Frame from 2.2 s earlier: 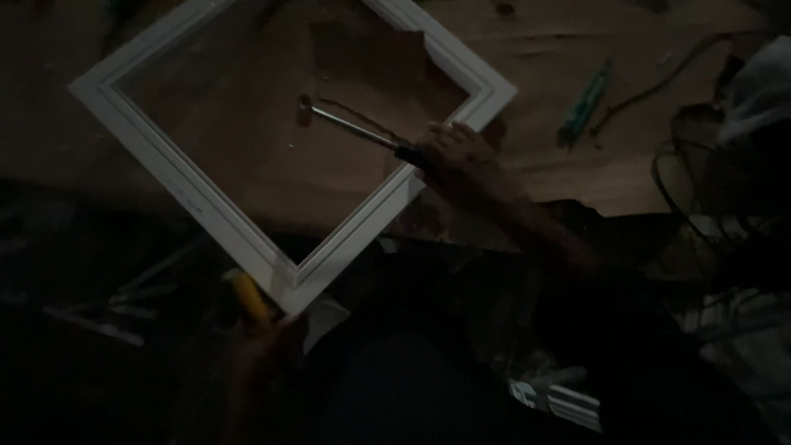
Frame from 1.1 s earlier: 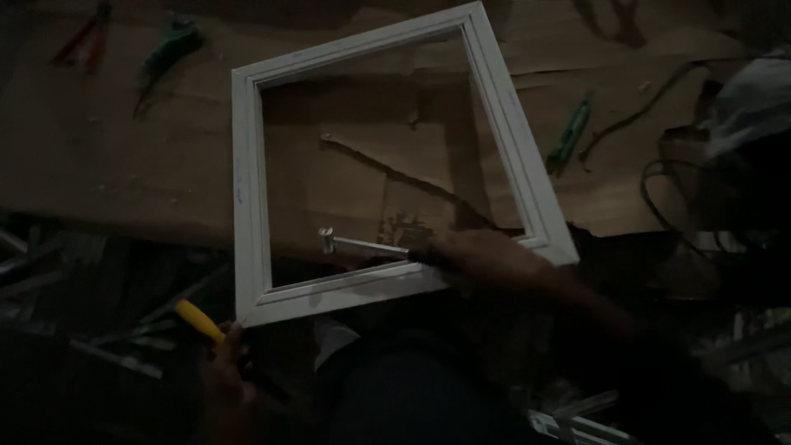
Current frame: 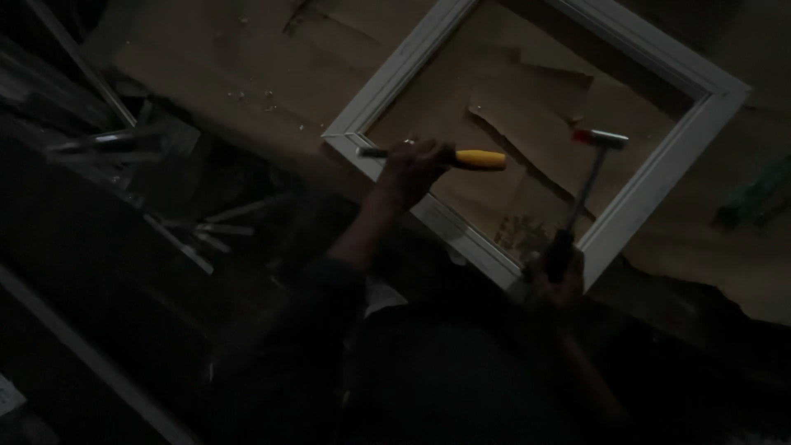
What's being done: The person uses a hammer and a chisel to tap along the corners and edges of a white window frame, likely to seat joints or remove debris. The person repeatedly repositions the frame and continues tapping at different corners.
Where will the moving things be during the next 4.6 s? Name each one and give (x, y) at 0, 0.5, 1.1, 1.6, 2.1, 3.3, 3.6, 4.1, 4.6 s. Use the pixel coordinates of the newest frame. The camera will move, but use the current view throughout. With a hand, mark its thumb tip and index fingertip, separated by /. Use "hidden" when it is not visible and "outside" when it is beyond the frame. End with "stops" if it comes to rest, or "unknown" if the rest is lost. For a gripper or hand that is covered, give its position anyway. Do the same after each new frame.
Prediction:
red-tipped hammer with black grip: (577, 213) (584, 220) (582, 218) (580, 217) (579, 216) (570, 205) (535, 192) (526, 199) (510, 196)
yellow-handled chisel: (435, 157) (436, 133) (436, 130) (432, 126) (433, 127) (432, 129) (431, 130) stops
left hand: (447, 161)/(453, 142) (442, 143)/(448, 119) (443, 137)/(453, 111) (441, 135)/(447, 107) (442, 137)/(441, 118) (443, 138)/(439, 121) (440, 141)/(439, 123) (439, 139)/(438, 123) (433, 143)/(436, 125)
right hand: (535, 255)/(547, 251) (540, 265)/(557, 256) (538, 259)/(555, 250) (539, 259)/(553, 251) (540, 261)/(556, 250) (543, 251)/(548, 246) (514, 227)/(512, 232) (506, 236)/(507, 238) (497, 232)/(498, 233)

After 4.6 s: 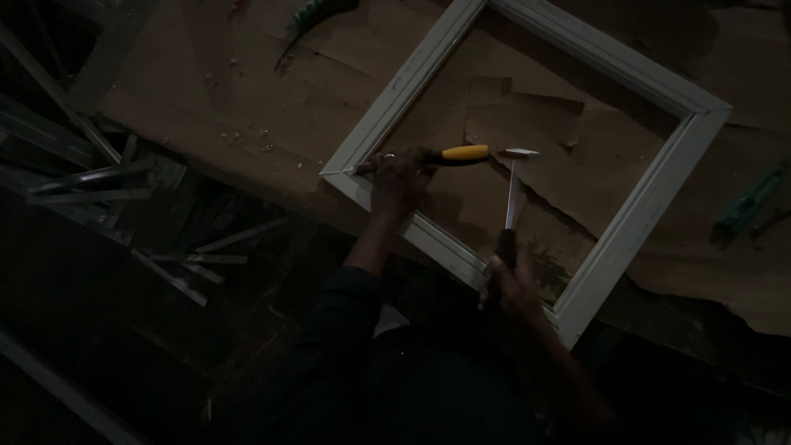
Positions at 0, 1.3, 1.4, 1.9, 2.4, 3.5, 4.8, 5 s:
red-tipped hammer with black grip: (509, 220) (502, 230) (508, 228) (503, 228) (519, 235) (516, 232) (530, 217) (532, 219)
left hand: (430, 171)/(431, 153) (425, 173)/(421, 157) (428, 178)/(419, 164) (421, 172)/(418, 163) (423, 178)/(419, 169) (418, 172)/(415, 155) (419, 173)/(419, 154) (415, 161)/(415, 147)
right hand: (500, 257)/(500, 257) (487, 269)/(486, 278) (488, 265)/(487, 274) (485, 273)/(489, 267) (496, 263)/(500, 265) (495, 264)/(489, 273) (493, 259)/(489, 265) (497, 264)/(497, 261)

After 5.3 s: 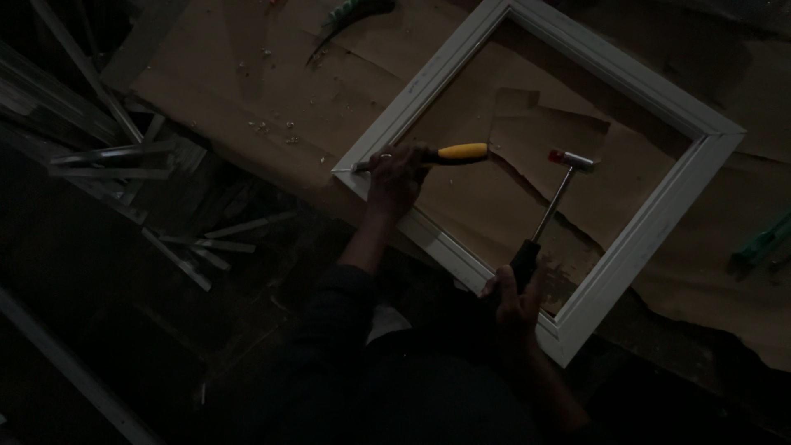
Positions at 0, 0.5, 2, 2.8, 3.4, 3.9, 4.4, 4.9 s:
red-tipped hammer with black grip: (540, 227) (505, 226) (531, 220) (501, 224) (507, 228) (510, 237) (519, 242) (533, 238)
yellow-handled chisel: (421, 158) (422, 159) (416, 160) (418, 160) (413, 166) stops
left hand: (427, 166)/(425, 147) (430, 167)/(425, 150) (423, 162)/(419, 146) (424, 161)/(429, 146) (443, 177)/(430, 164) (441, 177)/(429, 166) (434, 176)/(427, 167) (434, 177)/(426, 168)
right hand: (502, 268)/(500, 271) (485, 265)/(481, 275) (498, 245)/(485, 260) (492, 257)/(483, 271) (503, 260)/(499, 268) (499, 263)/(487, 278) (502, 265)/(488, 278) (509, 265)/(494, 276)

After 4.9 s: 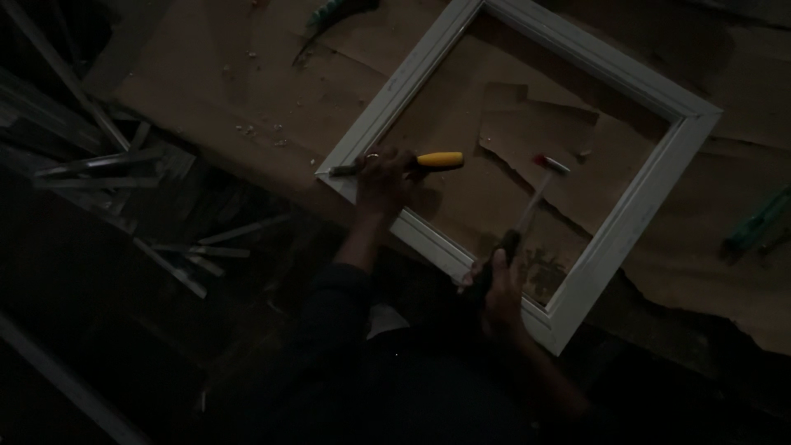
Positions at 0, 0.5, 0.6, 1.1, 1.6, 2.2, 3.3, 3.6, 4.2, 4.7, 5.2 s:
red-tipped hammer with black grip: (518, 225) (502, 228) (496, 226) (506, 225) (498, 232) (523, 223) (590, 230) (586, 233) (593, 234) (602, 243) (524, 246)
yellow-handled chisel: (397, 166) (395, 165) (395, 165) (394, 167) (392, 170) (394, 169) (420, 166) (419, 167) (421, 171) (426, 177) (416, 177)
left hand: (420, 171)/(413, 162) (417, 172)/(410, 161) (416, 171)/(410, 159) (422, 175)/(409, 156) (423, 176)/(404, 156) (426, 176)/(414, 155) (444, 174)/(444, 151) (443, 175)/(442, 155) (440, 183)/(441, 160) (451, 185)/(452, 167) (449, 184)/(437, 169)
right hand: (496, 252)/(483, 264) (489, 257)/(482, 260) (487, 254)/(477, 268) (487, 250)/(477, 263) (483, 261)/(473, 273) (499, 269)/(491, 276) (550, 264)/(561, 257) (546, 265)/(554, 259) (552, 270)/(564, 260) (561, 278)/(571, 272) (518, 281)/(513, 282)

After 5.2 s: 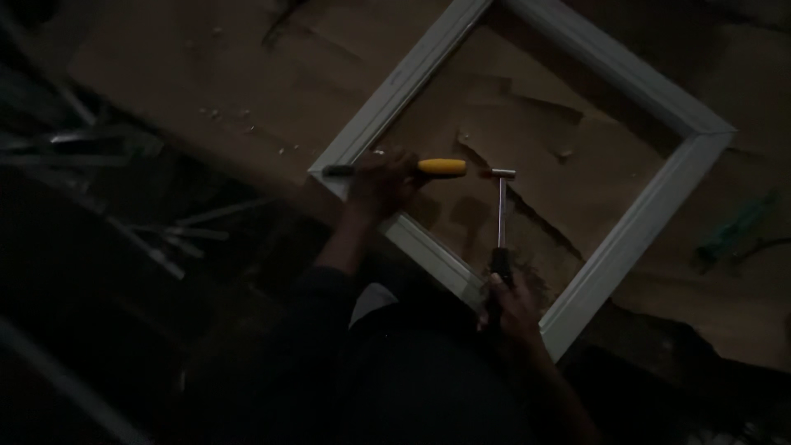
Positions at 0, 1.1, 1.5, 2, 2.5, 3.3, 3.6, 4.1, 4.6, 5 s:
red-tipped hammer with black grip: (502, 241) (502, 235) (497, 239) (474, 231) (489, 240) (499, 242) (496, 240) (476, 241) (472, 233) (488, 223)
left hand: (428, 177)/(416, 162) (419, 182)/(398, 163) (419, 182)/(400, 168) (408, 181)/(398, 168) (414, 181)/(398, 169) (415, 182)/(396, 169) (408, 179)/(395, 165) (415, 181)/(393, 166) (403, 175)/(396, 162) (419, 175)/(399, 157)
right hand: (494, 277)/(489, 276) (487, 268)/(478, 275) (476, 271)/(471, 277) (463, 271)/(459, 275) (469, 275)/(463, 276) (476, 271)/(468, 276) (475, 273)/(465, 278) (462, 274)/(454, 283) (461, 271)/(454, 289) (472, 261)/(467, 271)

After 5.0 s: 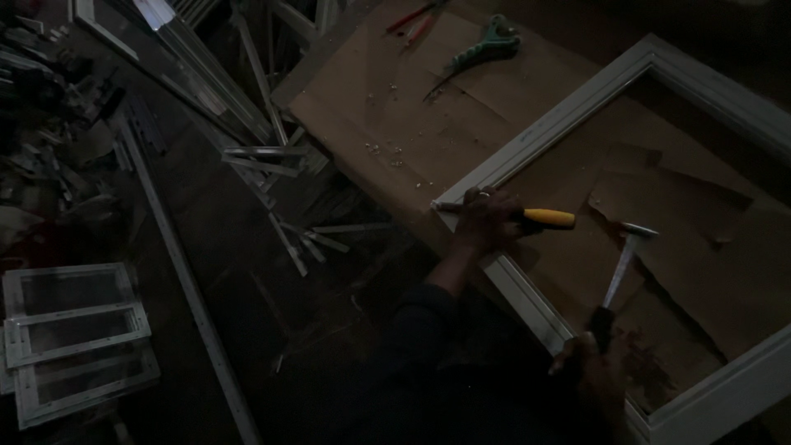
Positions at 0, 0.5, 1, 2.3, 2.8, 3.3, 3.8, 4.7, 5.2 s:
red-tipped hammer with black grip: (609, 297) (595, 295) (588, 298) (609, 308) (613, 288) (585, 285) (658, 302) (720, 348) (738, 354)
yellow-handled chisel: (507, 214) (504, 213) (503, 212) (500, 214) (501, 208) (499, 206) (520, 240) (448, 233) (451, 232)
left hand: (539, 229)/(522, 210) (542, 232)/(521, 208) (541, 231)/(520, 211) (530, 231)/(516, 215) (536, 221)/(522, 205) (537, 222)/(518, 204) (548, 254)/(537, 238) (464, 239)/(469, 225) (458, 239)/(462, 231)
right hand: (582, 333)/(573, 342) (582, 329)/(574, 337) (574, 336)/(567, 342) (578, 344)/(571, 345) (597, 317)/(601, 304) (579, 315)/(568, 326) (613, 335)/(601, 350) (668, 363)/(684, 359) (678, 357)/(676, 364)

